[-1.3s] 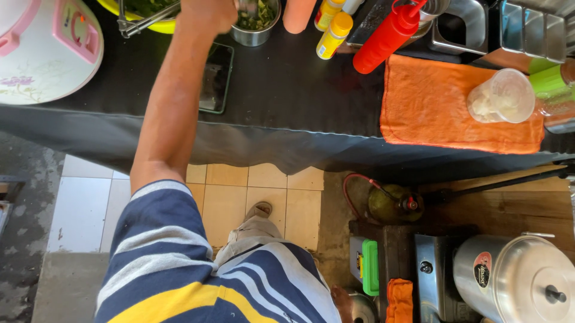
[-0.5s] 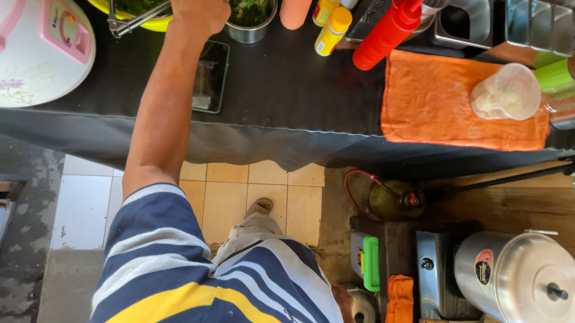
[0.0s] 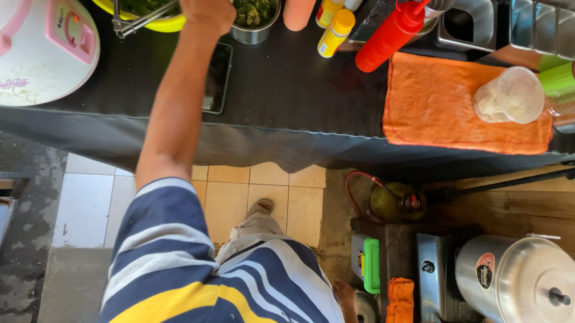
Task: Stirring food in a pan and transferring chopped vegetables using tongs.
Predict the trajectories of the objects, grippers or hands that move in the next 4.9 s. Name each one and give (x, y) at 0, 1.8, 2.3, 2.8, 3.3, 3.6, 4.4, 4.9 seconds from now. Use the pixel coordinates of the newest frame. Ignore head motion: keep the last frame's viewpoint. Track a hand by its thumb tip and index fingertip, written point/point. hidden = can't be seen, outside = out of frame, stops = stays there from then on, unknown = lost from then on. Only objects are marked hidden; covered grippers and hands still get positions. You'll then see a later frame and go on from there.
small steel bowl of chopped scallions: (254, 16) (254, 16) (254, 16) (254, 16) (257, 15) (305, 89) (383, 172) (379, 175)
small metal tongs: hidden hidden (230, 17) (225, 22) (227, 26) (266, 84) (380, 165) (382, 186)
left hand: (228, 4)/(221, 5) (237, 8)/(233, 9) (229, 26)/(217, 2) (220, 49)/(206, 30) (219, 59)/(207, 42) (250, 108)/(242, 86) (363, 171)/(361, 159) (361, 183)/(373, 170)
right hand: (331, 284)/(334, 277) (337, 282)/(337, 280) (346, 214)/(343, 211) (273, 22)/(277, 36) (275, 30)/(275, 35) (325, 109)/(321, 105) (394, 205)/(400, 204) (392, 209)/(398, 207)

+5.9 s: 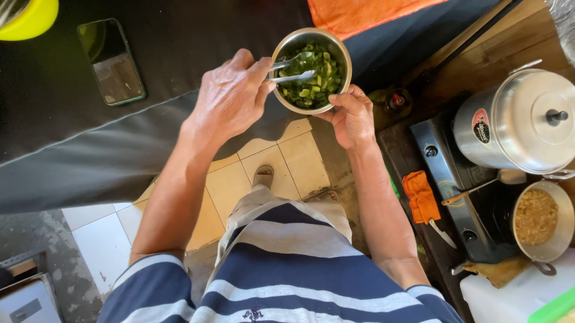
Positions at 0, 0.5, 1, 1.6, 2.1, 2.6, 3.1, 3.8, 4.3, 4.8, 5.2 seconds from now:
small steel bowl of chopped scallions: (310, 71) (307, 71) (317, 64) (303, 64) (304, 64) (310, 64) (322, 51) (318, 54) (324, 50) (323, 51) (310, 60)
small metal tongs: (283, 73) (282, 65) (281, 57) (282, 43) (283, 53) (291, 18) (292, 23) (296, 21) (299, 36) (294, 27) (285, 36)
left hand: (272, 85)/(269, 65) (269, 93)/(276, 66) (269, 87)/(268, 57) (276, 68)/(269, 65) (275, 81)/(276, 71) (260, 46)/(266, 32) (263, 64)/(268, 30) (268, 60)/(271, 29) (268, 80)/(269, 49) (273, 74)/(271, 46) (271, 66)/(269, 39)
right hand: (334, 96)/(338, 93) (331, 97)/(335, 94) (340, 90)/(344, 90) (328, 91)/(329, 86) (328, 90)/(331, 86) (337, 87)/(328, 76) (345, 82)/(340, 71) (341, 84)/(345, 79) (346, 81)/(343, 72) (342, 85)/(347, 83) (334, 88)/(338, 85)

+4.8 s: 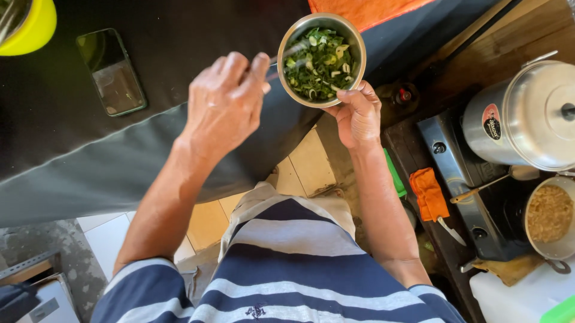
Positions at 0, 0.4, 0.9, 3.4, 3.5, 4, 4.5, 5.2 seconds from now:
small steel bowl of chopped scallions: (322, 61) (309, 69) (309, 70) outside stops
small metal tongs: (281, 63) (273, 71) (263, 79) hidden hidden hidden hidden hidden
yellow colander with mesh strainer of greens: (20, 22) (20, 22) (20, 22) outside outside outside (228, 61) (306, 70)
large metal tongs: (6, 22) (6, 22) (6, 22) (6, 22) outside outside (204, 89) (276, 77)
left hand: (270, 88)/(267, 60) (268, 79)/(264, 52) (256, 97)/(251, 70) (14, 27)/(34, 35) (12, 23)/(34, 31) (13, 46)/(10, 42) (226, 117)/(231, 111) (265, 111)/(253, 52)
right hand: (343, 92)/(348, 91) (334, 95)/(338, 92) (333, 95)/(334, 91) (9, 228)/(14, 321) (120, 236)/(110, 294) (303, 131)/(285, 138) (284, 93)/(276, 84) (331, 116)/(334, 106)

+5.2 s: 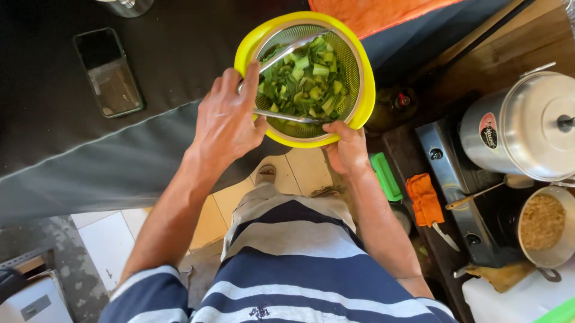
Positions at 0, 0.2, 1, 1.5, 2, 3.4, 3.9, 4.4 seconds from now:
yellow colander with mesh strainer of greens: (305, 80) (306, 73) (297, 77) (296, 72) (297, 71) (290, 73) stops
large metal tongs: (274, 85) (281, 87) (275, 95) (264, 79) (272, 86) (257, 69) (279, 93) (260, 66)
left hand: (262, 119)/(252, 62) (266, 116)/(263, 56) (255, 116)/(248, 91) (237, 102)/(231, 69) (238, 97)/(245, 69) (235, 90)/(229, 66) (249, 106)/(248, 76) (238, 92)/(226, 69)
right hand: (329, 124)/(332, 114) (328, 119)/(331, 106) (319, 122)/(323, 108) (320, 115)/(324, 109) (322, 113)/(325, 106) (315, 117)/(318, 100) stops

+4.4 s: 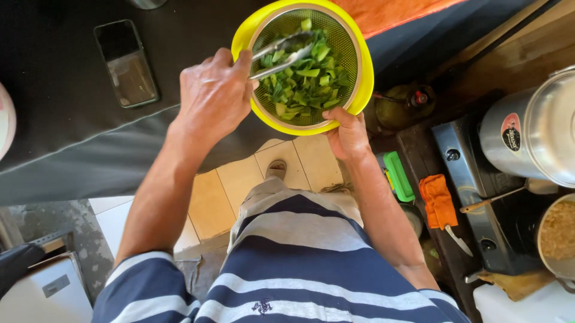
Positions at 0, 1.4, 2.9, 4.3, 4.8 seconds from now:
yellow colander with mesh strainer of greens: (303, 67) (273, 88) outside hidden hidden
large metal tongs: (274, 58) (254, 112) (26, 21) hidden hidden
left hand: (251, 84)/(239, 60) (202, 102)/(210, 89) (19, 59)/(7, 53) (449, 208)/(453, 196) (464, 205)/(468, 191)
right hand: (329, 112)/(331, 95) (312, 117)/(304, 105) (316, 164)/(312, 164) unknown

